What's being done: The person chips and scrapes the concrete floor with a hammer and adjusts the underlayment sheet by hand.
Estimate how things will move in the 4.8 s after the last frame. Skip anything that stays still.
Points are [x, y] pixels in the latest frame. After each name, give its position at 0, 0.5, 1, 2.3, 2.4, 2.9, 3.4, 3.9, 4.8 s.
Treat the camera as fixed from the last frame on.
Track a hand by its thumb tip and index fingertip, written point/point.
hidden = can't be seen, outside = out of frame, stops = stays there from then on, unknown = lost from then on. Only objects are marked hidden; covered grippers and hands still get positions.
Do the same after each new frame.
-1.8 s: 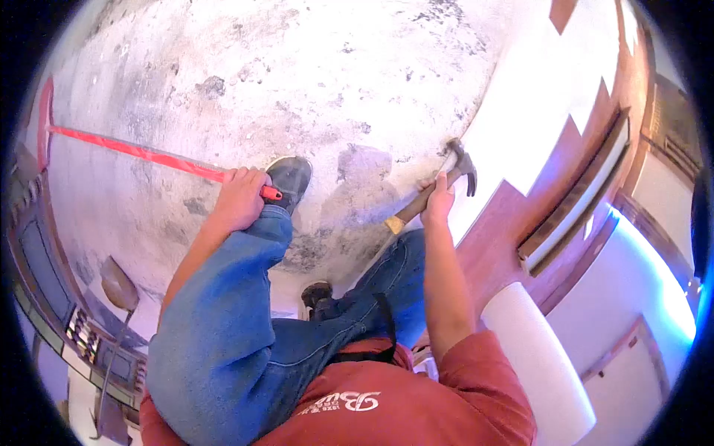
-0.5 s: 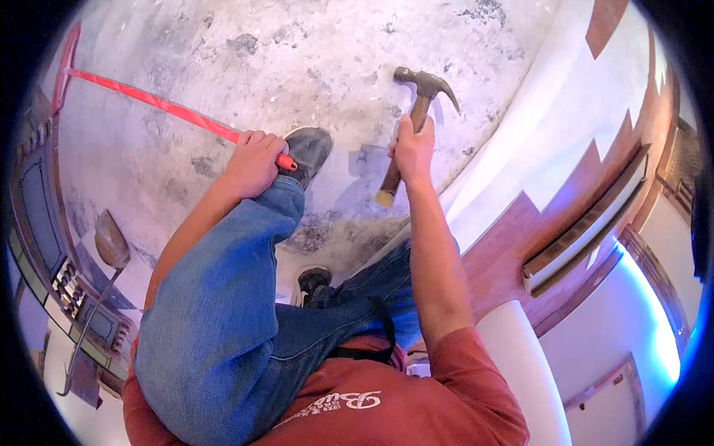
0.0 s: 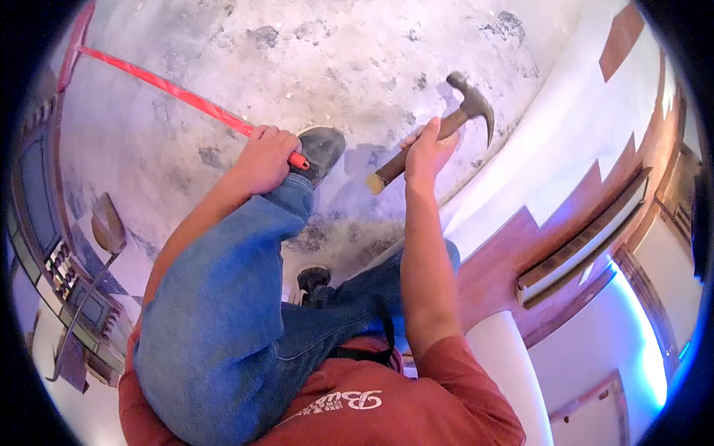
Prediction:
claw hammer with wooden handle: [443, 129] [413, 104] [417, 103] [407, 94] [418, 97] [394, 113] [394, 119] [409, 118] [408, 99]
red long-handled broom: [178, 93] [173, 90] [170, 90] [170, 90] [176, 92] [169, 107] [155, 110] [169, 92] [169, 89]
left hand: [284, 157]/[293, 152] [284, 157]/[293, 150] [283, 158]/[293, 151] [286, 160]/[292, 152] [289, 158]/[293, 151] [265, 168]/[275, 158] [273, 173]/[270, 164] [282, 159]/[293, 150] [284, 158]/[293, 151]
right hand: [431, 117]/[432, 123] [401, 101]/[406, 107] [408, 97]/[410, 102] [404, 92]/[409, 99] [403, 96]/[407, 101] [390, 99]/[395, 104] [379, 118]/[382, 123] [399, 118]/[405, 121] [399, 94]/[407, 98]

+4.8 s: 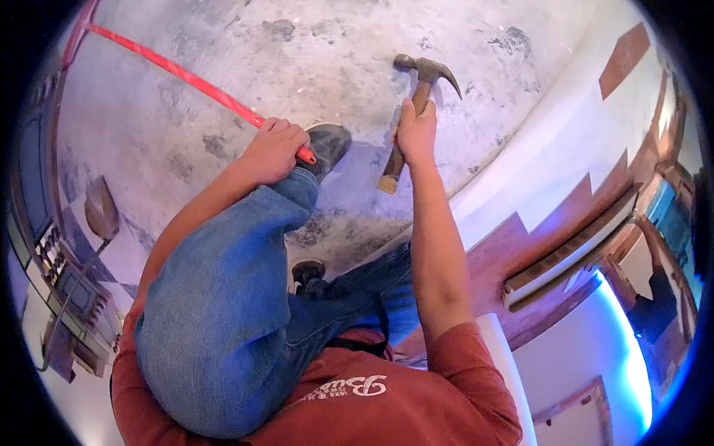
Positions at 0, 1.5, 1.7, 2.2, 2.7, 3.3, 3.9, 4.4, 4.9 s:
claw hammer with wooden handle: [417, 106] [358, 138] [367, 67] [406, 149] [470, 26] [494, 76] [491, 51] [490, 51] [498, 52]
right hand: [409, 100]/[416, 105] [349, 147]/[349, 159] [355, 73]/[351, 87] [383, 173]/[388, 167] [449, 33]/[447, 40] [454, 80]/[453, 86] [465, 56]/[466, 64] [467, 53]/[469, 61] [476, 58]/[477, 67]

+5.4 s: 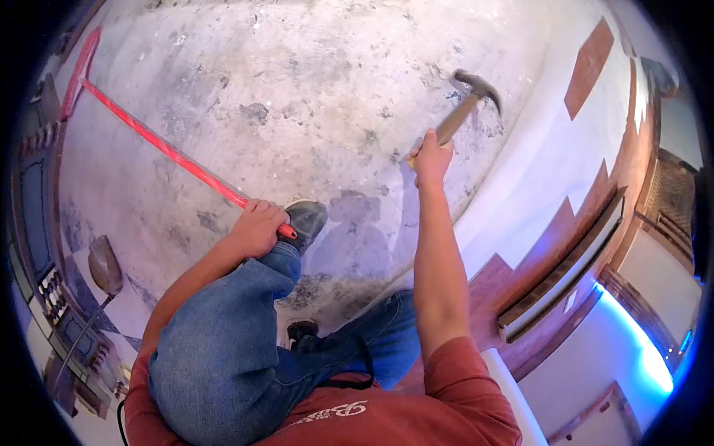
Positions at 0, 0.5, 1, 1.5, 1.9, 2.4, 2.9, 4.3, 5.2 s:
claw hammer with wooden handle: [452, 123] [449, 107] [425, 90] [441, 92] [444, 99] [441, 100] [417, 165] [473, 133] [460, 92]
right hand: [432, 128]/[434, 136] [428, 118]/[430, 127] [412, 103]/[413, 111] [420, 99]/[418, 109] [429, 106]/[425, 115] [430, 114]/[425, 126] [406, 189]/[424, 171] [446, 133]/[450, 139] [443, 97]/[446, 103]

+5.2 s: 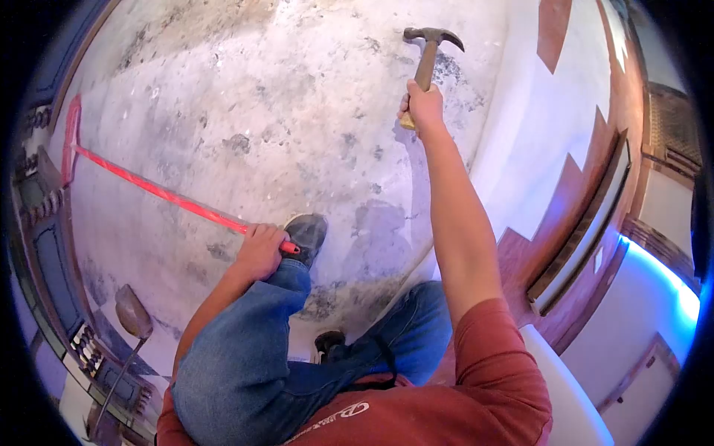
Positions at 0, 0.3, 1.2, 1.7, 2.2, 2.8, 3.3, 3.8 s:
claw hammer with wooden handle: [423, 74] [408, 112] [441, 92] [397, 256] [439, 128] [373, 266] [419, 193] [420, 190]
red long-handled broom: [171, 196] [172, 196] [176, 201] [182, 207] [178, 220] [177, 206] [175, 199] [173, 201]
left hand: [277, 249]/[285, 239] [276, 248]/[285, 239] [278, 249]/[286, 239] [279, 249]/[287, 240] [274, 258]/[280, 251] [282, 250]/[283, 239] [294, 250]/[291, 240] [293, 248]/[290, 241]
right hand: [407, 83]/[413, 89] [396, 124]/[394, 135] [430, 96]/[432, 109] [386, 271]/[392, 275] [429, 132]/[424, 148] [361, 283]/[361, 289] [397, 200]/[401, 204] [404, 195]/[410, 199]

